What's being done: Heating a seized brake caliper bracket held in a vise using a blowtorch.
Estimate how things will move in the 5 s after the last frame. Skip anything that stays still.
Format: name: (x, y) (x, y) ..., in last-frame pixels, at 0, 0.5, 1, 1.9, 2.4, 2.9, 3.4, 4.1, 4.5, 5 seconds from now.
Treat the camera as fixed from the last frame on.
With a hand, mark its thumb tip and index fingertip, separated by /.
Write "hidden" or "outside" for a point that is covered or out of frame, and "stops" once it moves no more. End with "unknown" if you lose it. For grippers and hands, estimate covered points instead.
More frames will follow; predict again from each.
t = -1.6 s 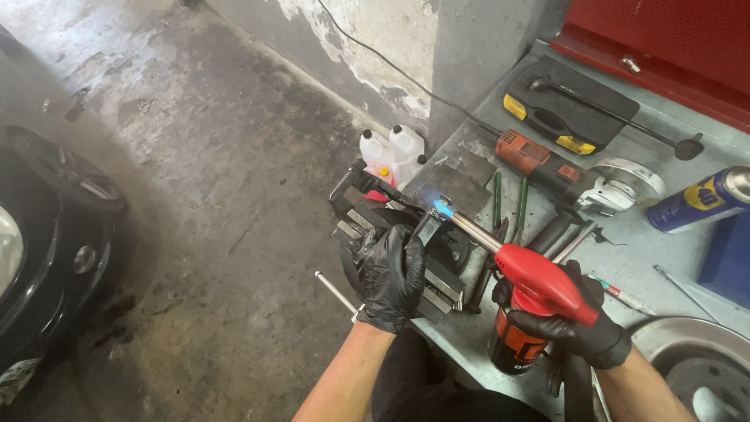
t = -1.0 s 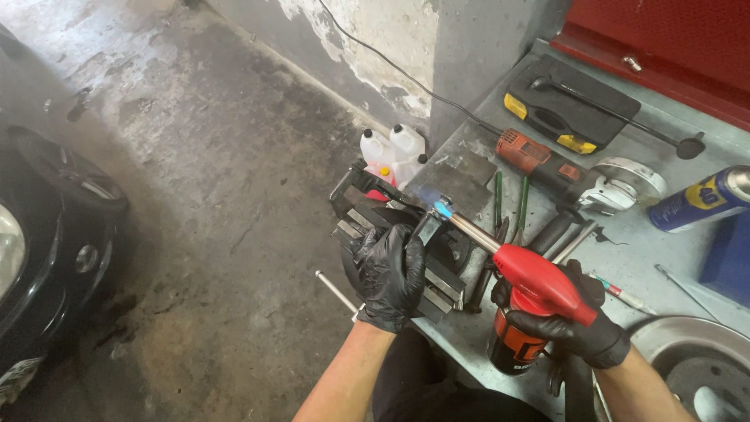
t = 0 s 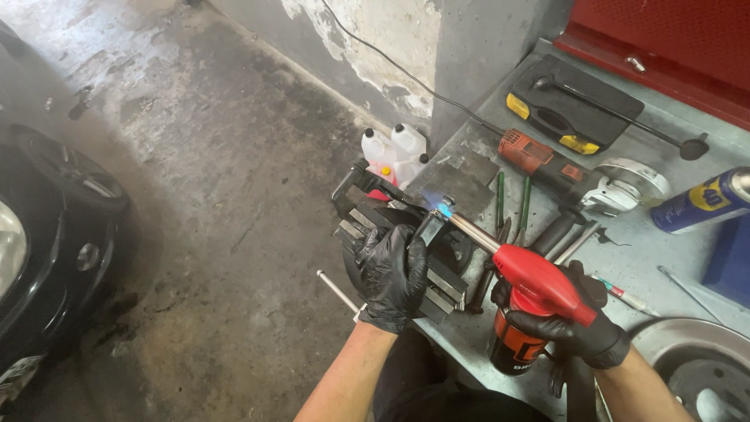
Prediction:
left hand: (421, 242)/(413, 243) (456, 256)/(424, 236) (430, 247)/(417, 241) (433, 248)/(437, 218) (432, 252)/(436, 221) (433, 251)/(434, 223) (435, 250)/(433, 224) (440, 258)/(430, 239) stops
right hand: (512, 322)/(504, 279) (529, 303)/(508, 276) (512, 325)/(503, 280) stops

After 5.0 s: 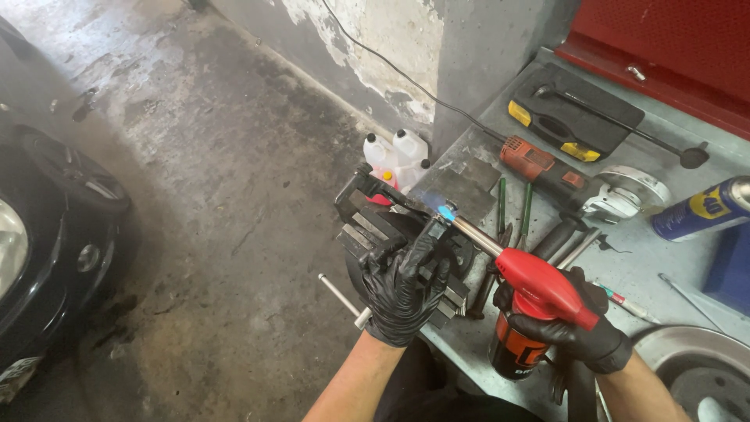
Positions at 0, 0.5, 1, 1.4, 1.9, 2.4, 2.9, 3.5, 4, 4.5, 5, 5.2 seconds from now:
left hand: (439, 263)/(427, 240) (440, 263)/(429, 241) (443, 263)/(429, 240) (445, 266)/(430, 236) (442, 265)/(431, 239) (443, 265)/(430, 239) (442, 263)/(429, 237) (439, 260)/(426, 234) (440, 257)/(422, 233) (435, 249)/(414, 227) (431, 245)/(403, 248) (431, 245)/(403, 249)
right hand: (517, 325)/(514, 280) (517, 325)/(512, 282) (517, 325)/(513, 282) (517, 326)/(511, 280) (515, 326)/(509, 283) (516, 325)/(512, 282) (515, 325)/(510, 282) (516, 325)/(514, 281) (514, 324)/(510, 280) (512, 323)/(507, 290) (527, 276)/(504, 274) (527, 287)/(505, 263)

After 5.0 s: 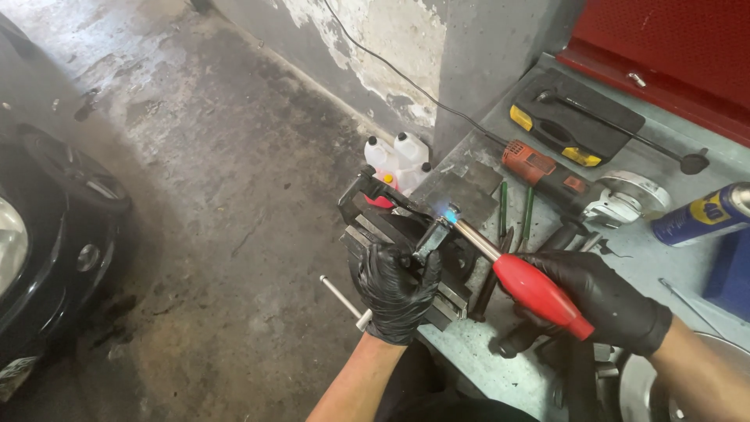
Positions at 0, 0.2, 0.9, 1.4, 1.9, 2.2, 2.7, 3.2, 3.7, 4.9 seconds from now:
left hand: (434, 250)/(407, 252) (434, 249)/(407, 253) (432, 248)/(405, 251) (432, 248)/(407, 255) (430, 247)/(406, 255) (427, 248)/(404, 254) (420, 269)/(406, 260) (414, 269)/(407, 262) (425, 265)/(408, 259) (424, 260)/(412, 256)
right hand: (529, 282)/(507, 279) (529, 292)/(507, 269) (536, 300)/(512, 261) (535, 302)/(508, 254) (534, 301)/(509, 256) (537, 296)/(508, 248) (549, 292)/(516, 252) (551, 293)/(516, 254) (544, 299)/(509, 255) (534, 310)/(506, 251)

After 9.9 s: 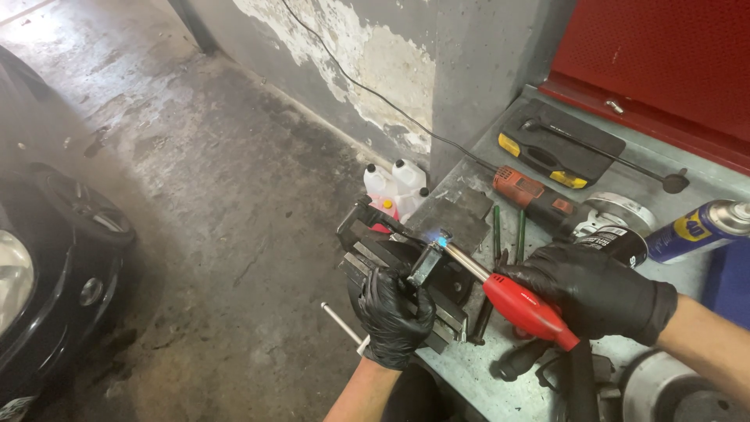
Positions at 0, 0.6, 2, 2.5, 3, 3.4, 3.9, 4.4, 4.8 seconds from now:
right hand: (526, 335)/(497, 280) (524, 337)/(496, 279) (529, 357)/(495, 282) (525, 346)/(497, 278) (528, 335)/(497, 279) (528, 335)/(497, 277) (527, 336)/(496, 278) (527, 349)/(497, 282) (526, 336)/(498, 280)

